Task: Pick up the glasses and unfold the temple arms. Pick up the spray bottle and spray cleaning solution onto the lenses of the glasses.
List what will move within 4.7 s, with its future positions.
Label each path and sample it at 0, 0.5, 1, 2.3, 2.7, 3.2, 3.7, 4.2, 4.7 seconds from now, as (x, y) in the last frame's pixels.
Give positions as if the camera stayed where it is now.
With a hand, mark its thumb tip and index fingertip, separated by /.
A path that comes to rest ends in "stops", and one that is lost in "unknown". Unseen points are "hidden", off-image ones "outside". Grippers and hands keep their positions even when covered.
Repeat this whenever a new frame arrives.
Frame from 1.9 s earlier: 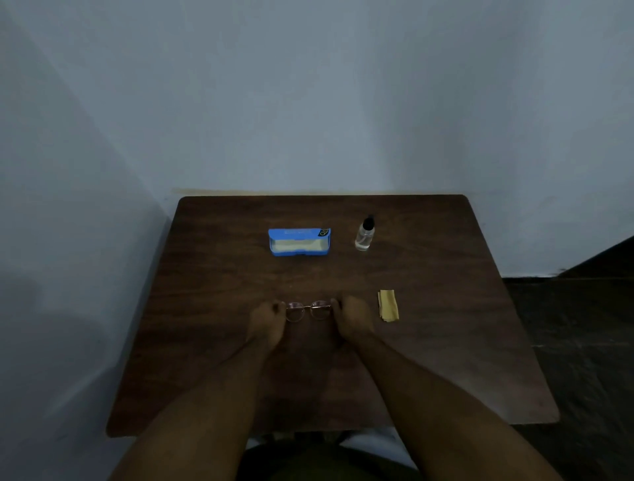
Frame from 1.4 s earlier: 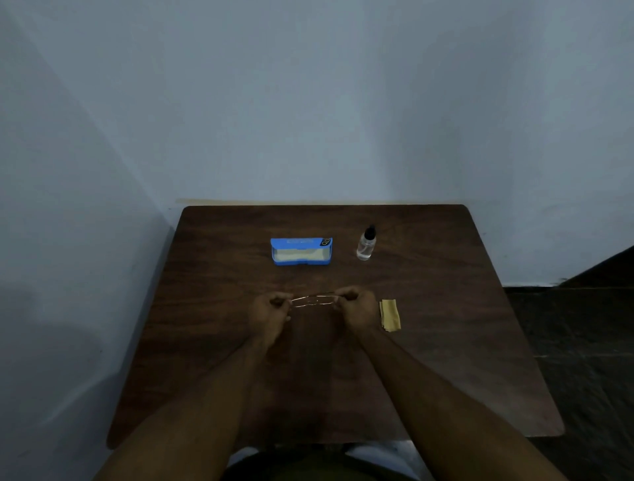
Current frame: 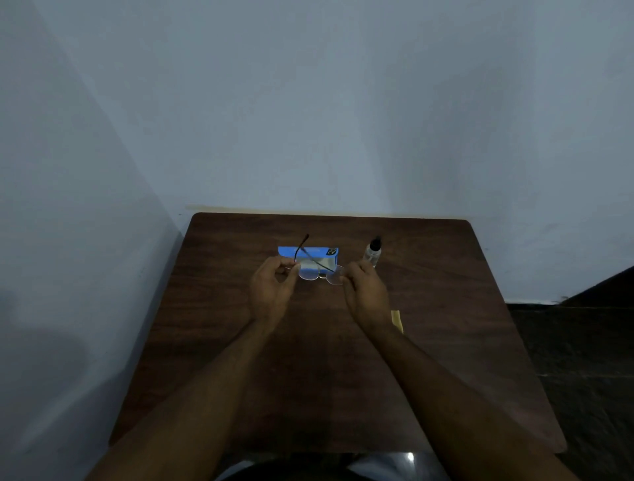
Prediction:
thin metal-framed eyeglasses: (321, 271) (315, 268) (313, 272) (342, 273) (331, 253) (309, 250) (338, 271) (364, 277) (370, 274)
clear spray bottle with black top: (372, 254) (372, 254) (372, 254) (372, 254) (374, 245) (370, 258) (370, 290) (379, 305) (384, 297)
left hand: (297, 268)/(295, 265) (284, 259)/(285, 262) (283, 263)/(288, 257) (312, 273)/(315, 271) (299, 257)/(302, 254) (275, 255)/(278, 250) (301, 272)/(305, 268) (329, 279)/(330, 271) (334, 277)/(335, 271)
right hand: (345, 278)/(343, 279) (351, 261)/(348, 261) (350, 267)/(351, 258) (373, 264)/(388, 250) (362, 251)/(370, 244) (368, 249)/(375, 226) (355, 294)/(364, 250) (366, 319)/(368, 266) (370, 311)/(372, 264)

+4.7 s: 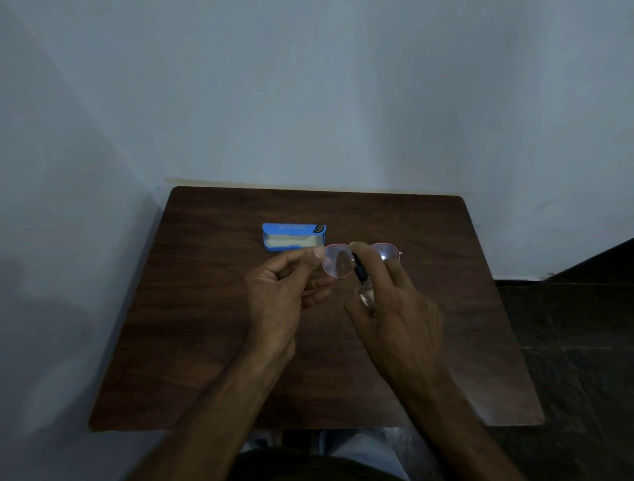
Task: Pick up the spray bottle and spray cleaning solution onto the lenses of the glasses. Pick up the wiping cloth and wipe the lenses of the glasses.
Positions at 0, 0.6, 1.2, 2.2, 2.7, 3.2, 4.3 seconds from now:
thin metal-framed eyeglasses: (355, 256) (350, 253) (326, 252) (312, 254) (324, 257) (329, 273) (329, 273)
clear spray bottle with black top: (365, 285) (352, 284) (363, 281) (352, 281) (402, 293) (427, 300) (412, 302)
left hand: (317, 258)/(317, 252) (309, 256)/(312, 250) (285, 251)/(287, 245) (272, 252)/(276, 247) (284, 255)/(288, 251) (293, 270)/(297, 264) (295, 270)/(299, 265)
right hand: (354, 295)/(357, 246) (344, 304)/(345, 251) (360, 294)/(371, 242) (351, 295)/(362, 251) (394, 290)/(412, 274) (413, 297)/(431, 288) (379, 315)/(388, 311)

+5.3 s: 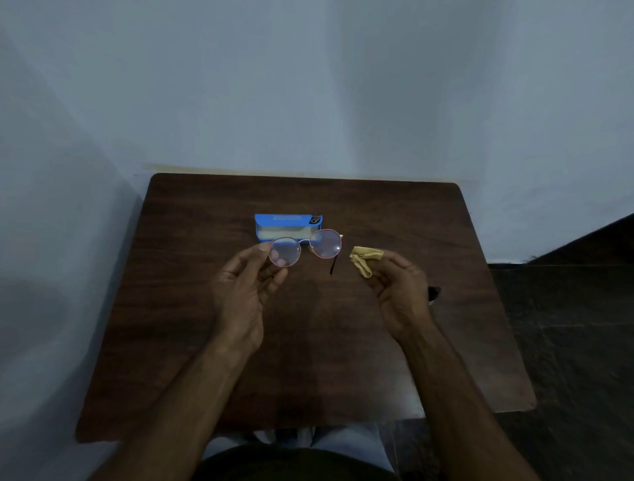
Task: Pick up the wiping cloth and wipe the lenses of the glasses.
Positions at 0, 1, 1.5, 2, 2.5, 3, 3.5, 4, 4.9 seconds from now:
thin metal-framed eyeglasses: (305, 246) (317, 230) (289, 232) (292, 237) (326, 221) (295, 228) (318, 212) (292, 220) (310, 200)
yellow wiping cloth: (365, 259) (294, 247) (287, 237) (292, 230) (273, 233) (299, 219) (276, 221) (295, 205) (295, 215)
left hand: (268, 249)/(273, 246) (276, 244)/(281, 240) (274, 237)/(280, 232) (272, 238)/(280, 233) (267, 238)/(276, 230) (267, 234)/(275, 231) (269, 225)/(274, 219) (263, 222)/(268, 215) (264, 221)/(270, 215)
right hand: (370, 266)/(363, 256) (305, 256)/(308, 242) (299, 242)/(296, 227) (303, 234)/(304, 228) (286, 250)/(278, 228) (310, 227)/(308, 216) (289, 247)/(284, 222) (312, 219)/(308, 197) (307, 229)/(307, 214)

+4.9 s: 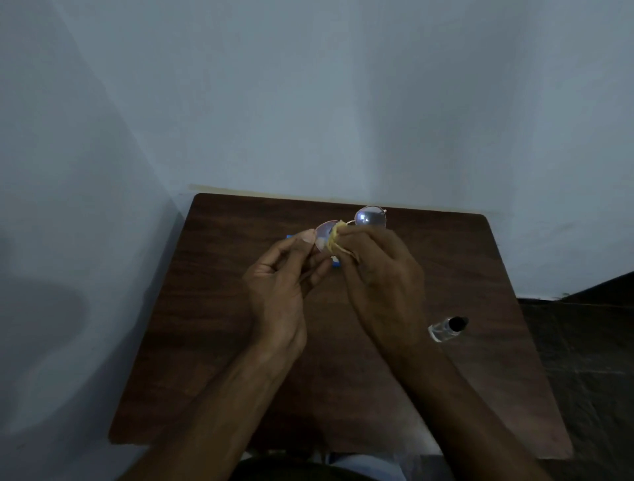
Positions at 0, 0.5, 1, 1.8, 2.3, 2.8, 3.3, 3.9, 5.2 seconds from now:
thin metal-framed eyeglasses: (349, 226) (338, 233) (341, 237) (336, 228) (338, 230) (341, 235) (339, 237) (336, 226) (341, 245)
yellow wiping cloth: (339, 240) (351, 239) (369, 232) (355, 232) (357, 221) (361, 223) (352, 233) (364, 231) (355, 229)
left hand: (307, 243)/(312, 238) (293, 235)/(297, 232) (297, 234)/(300, 231) (291, 229)/(293, 224) (297, 230)/(297, 224) (306, 234)/(308, 229) (306, 238)/(307, 231) (293, 234)/(297, 227) (306, 249)/(308, 242)
right hand: (345, 253)/(346, 239) (364, 257)/(362, 239) (381, 249)/(382, 229) (365, 252)/(366, 233) (363, 227)/(362, 215) (369, 226)/(364, 222) (357, 237)/(352, 234) (370, 250)/(369, 234) (365, 235)/(362, 231)

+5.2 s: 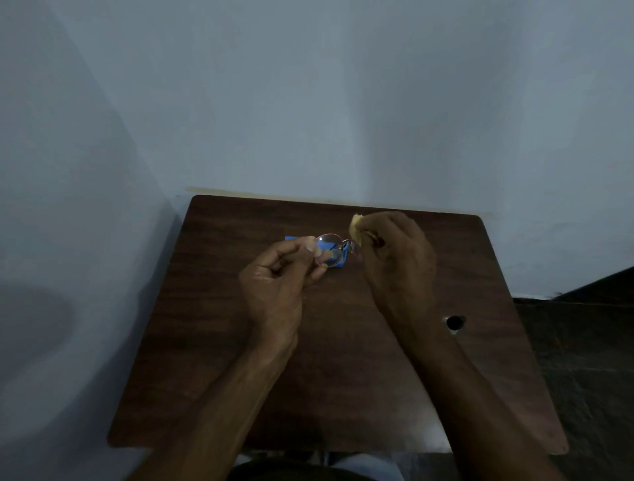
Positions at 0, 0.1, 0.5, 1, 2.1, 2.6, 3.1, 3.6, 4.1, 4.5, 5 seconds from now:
thin metal-framed eyeglasses: (343, 245) (324, 247) (347, 238) (325, 251) (355, 236) (327, 253) (337, 252) (346, 252) (368, 253) (362, 251) (355, 237)
yellow wiping cloth: (357, 229) (331, 238) (320, 239) (327, 228) (338, 246) (342, 258) (340, 254) (365, 261) (385, 245) (384, 249) (390, 251)
left hand: (308, 249)/(310, 242) (309, 249)/(311, 243) (303, 251)/(306, 242) (308, 252)/(311, 243) (306, 247)/(310, 238) (310, 256)/(314, 248) (314, 255)/(319, 247) (325, 255)/(331, 249) (330, 256)/(332, 248) (320, 250)/(321, 244) (307, 240)/(309, 234)
right hand: (366, 235)/(363, 231) (341, 246)/(335, 239) (327, 266)/(324, 251) (342, 248)/(337, 230) (343, 259)/(340, 248) (341, 262)/(338, 250) (339, 249)/(334, 247) (360, 257)/(367, 252) (382, 249)/(390, 241) (378, 255)/(384, 247) (388, 251)/(394, 238)

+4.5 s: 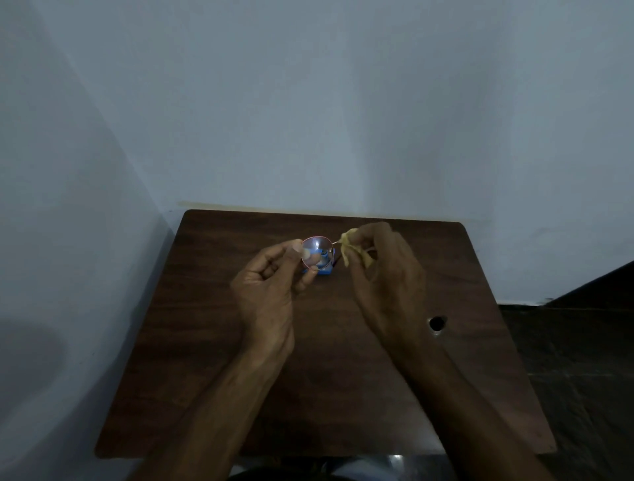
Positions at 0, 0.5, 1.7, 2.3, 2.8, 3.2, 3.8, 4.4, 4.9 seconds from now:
thin metal-framed eyeglasses: (335, 249) (328, 237) (325, 245) (320, 246) (335, 242) (315, 241) (328, 242) (326, 237) (322, 242)
yellow wiping cloth: (355, 247) (362, 249) (339, 236) (333, 237) (317, 256) (323, 244) (357, 233) (365, 225) (341, 235)
left hand: (297, 250)/(297, 244) (284, 240)/(286, 236) (292, 246)/(293, 243) (296, 249)/(298, 242) (288, 254)/(293, 247) (282, 249)/(285, 245) (287, 253)/(291, 248) (285, 250)/(286, 244) (289, 250)/(289, 243)
right hand: (350, 253)/(355, 245) (361, 250)/(365, 237) (348, 247)/(339, 226) (330, 245)/(339, 212) (316, 263)/(320, 224) (326, 252)/(330, 222) (363, 244)/(373, 211) (360, 232)/(377, 197) (337, 239)/(352, 197)

